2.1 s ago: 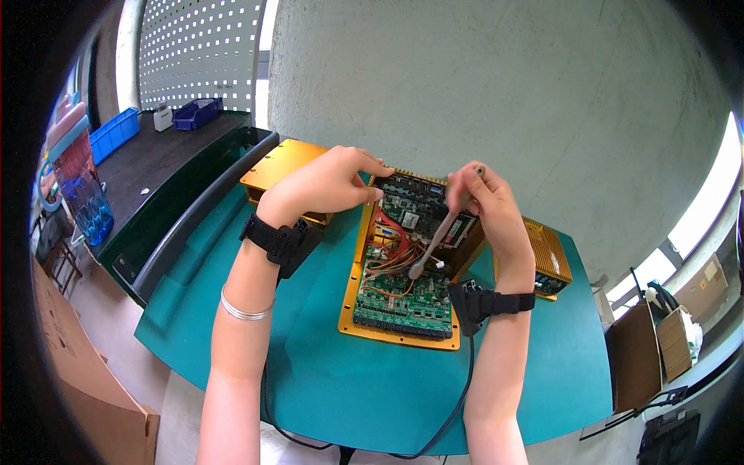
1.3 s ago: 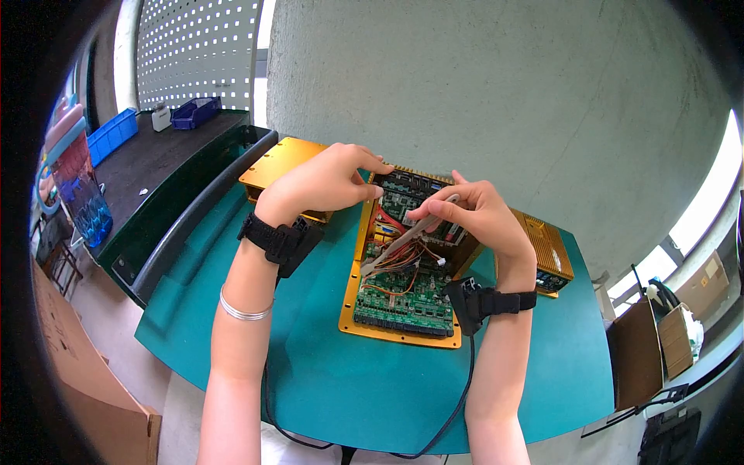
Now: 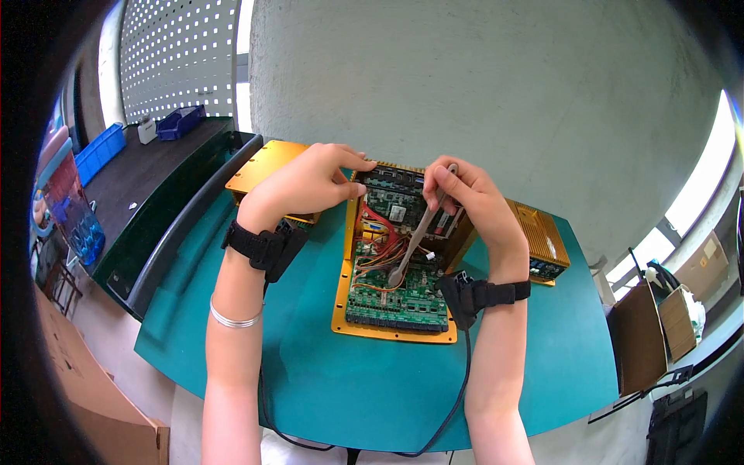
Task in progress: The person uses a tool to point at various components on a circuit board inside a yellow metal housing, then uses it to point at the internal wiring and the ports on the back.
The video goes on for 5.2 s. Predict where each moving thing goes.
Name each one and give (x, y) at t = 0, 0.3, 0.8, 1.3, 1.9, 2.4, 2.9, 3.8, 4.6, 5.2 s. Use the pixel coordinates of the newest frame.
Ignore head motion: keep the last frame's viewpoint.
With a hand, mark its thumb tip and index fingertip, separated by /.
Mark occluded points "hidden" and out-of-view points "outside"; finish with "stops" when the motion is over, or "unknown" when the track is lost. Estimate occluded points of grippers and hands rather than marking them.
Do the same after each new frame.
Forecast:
gray long-handled brush: (422, 227) (423, 218) (432, 210) (449, 213) (431, 213) (426, 211) (436, 211) (415, 218) (430, 215) (431, 215)
left hand: (361, 191)/(372, 165) (361, 191)/(372, 165) (361, 192)/(370, 165) (359, 192)/(369, 165) (382, 177)/(366, 167) (386, 167)/(379, 152) (391, 169)/(392, 161) unknown
right hand: (434, 167)/(427, 191) (435, 163)/(431, 185) (450, 153)/(443, 177) (449, 150)/(443, 171) (436, 162)/(427, 172) (439, 158)/(430, 169) (442, 160)/(434, 169) (419, 177)/(410, 178) (420, 176)/(412, 182) (424, 173)/(416, 178)

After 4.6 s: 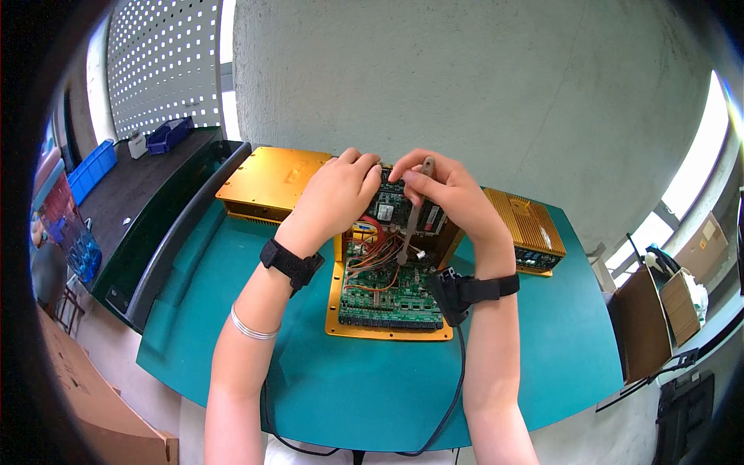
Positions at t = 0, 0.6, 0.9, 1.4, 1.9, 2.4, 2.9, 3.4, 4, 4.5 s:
gray long-handled brush: (415, 212) (416, 211) (421, 209) (426, 203) (418, 209) (423, 216) (430, 201) (417, 202) (434, 194) (446, 203)
right hand: (403, 173)/(395, 180) (406, 169)/(399, 175) (408, 177)/(398, 184) (425, 165)/(416, 170) (407, 179)/(399, 185) (400, 189)/(392, 199) (440, 156)/(428, 161) (405, 185)/(393, 193) (440, 164)/(426, 165) (447, 178)/(435, 180)

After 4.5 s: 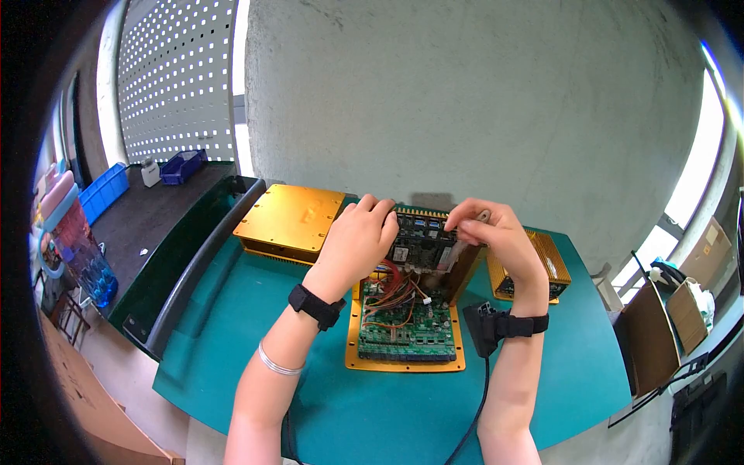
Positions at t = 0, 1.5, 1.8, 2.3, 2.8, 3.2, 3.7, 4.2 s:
gray long-handled brush: (458, 248) (505, 285) (460, 296) (450, 295) (466, 289) (460, 294) (477, 283) (481, 289)
right hand: (459, 224)/(448, 226) (550, 270)/(543, 268) (493, 279)/(484, 278) (470, 292)/(460, 290) (499, 280)/(484, 282) (496, 279)/(481, 286) (508, 276)/(493, 277) (506, 281)/(494, 281)

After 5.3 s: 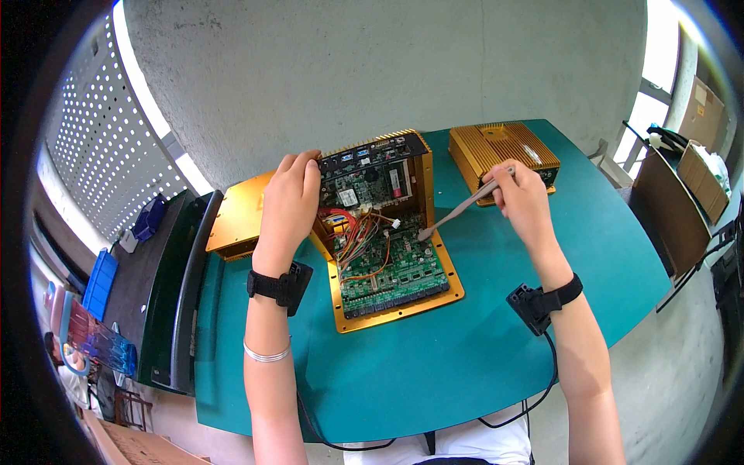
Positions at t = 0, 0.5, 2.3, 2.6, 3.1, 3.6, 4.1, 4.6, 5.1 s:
gray long-handled brush: (466, 203) (473, 204) (450, 217) (456, 228) (474, 224) (445, 242) (462, 235) (461, 227) (447, 244)
right hand: (496, 167)/(486, 180) (504, 168)/(493, 179) (478, 179)/(468, 194) (482, 178)/(475, 199) (502, 171)/(495, 188) (461, 198)/(463, 207) (482, 185)/(476, 192) (484, 178)/(477, 181) (466, 197)/(459, 200)

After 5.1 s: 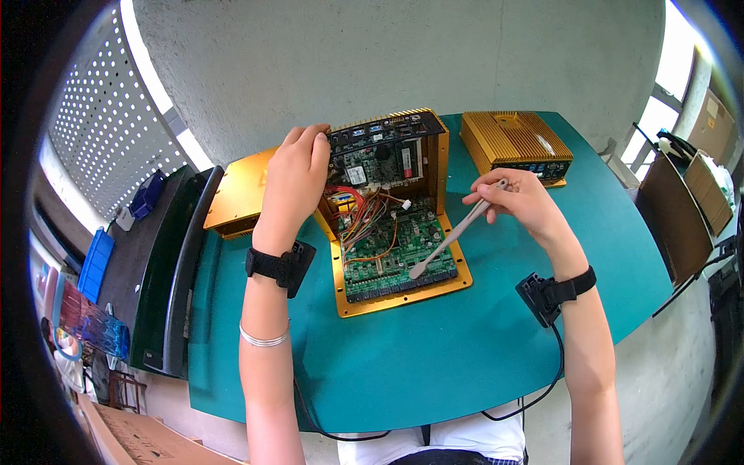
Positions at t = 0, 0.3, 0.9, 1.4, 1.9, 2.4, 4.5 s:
gray long-handled brush: (458, 229) (441, 243) (418, 256) (449, 212) (429, 239) (415, 236) (433, 223)
right hand: (481, 181)/(473, 185) (464, 211)/(475, 227) (446, 238)/(455, 248) (480, 175)/(476, 185) (456, 203)/(450, 211) (454, 209)/(440, 214) (472, 189)/(461, 195)

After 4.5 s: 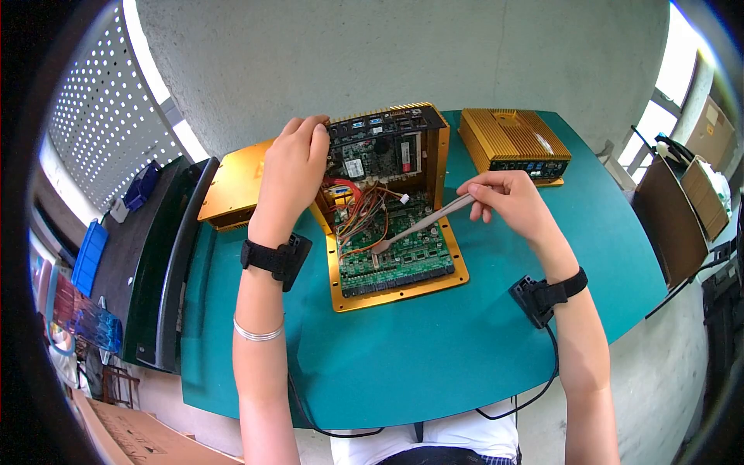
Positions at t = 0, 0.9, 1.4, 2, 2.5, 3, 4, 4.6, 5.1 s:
gray long-handled brush: (431, 219) (421, 219) (408, 233) (410, 249) (399, 262) (444, 192) (413, 235) (408, 255) (396, 268)
right hand: (471, 185)/(459, 191) (462, 192)/(451, 197) (449, 218)/(440, 219) (450, 228)/(444, 232) (440, 247)/(433, 248) (473, 185)/(469, 190) (454, 221)/(452, 226) (452, 241)/(448, 244) (444, 251)/(442, 251)

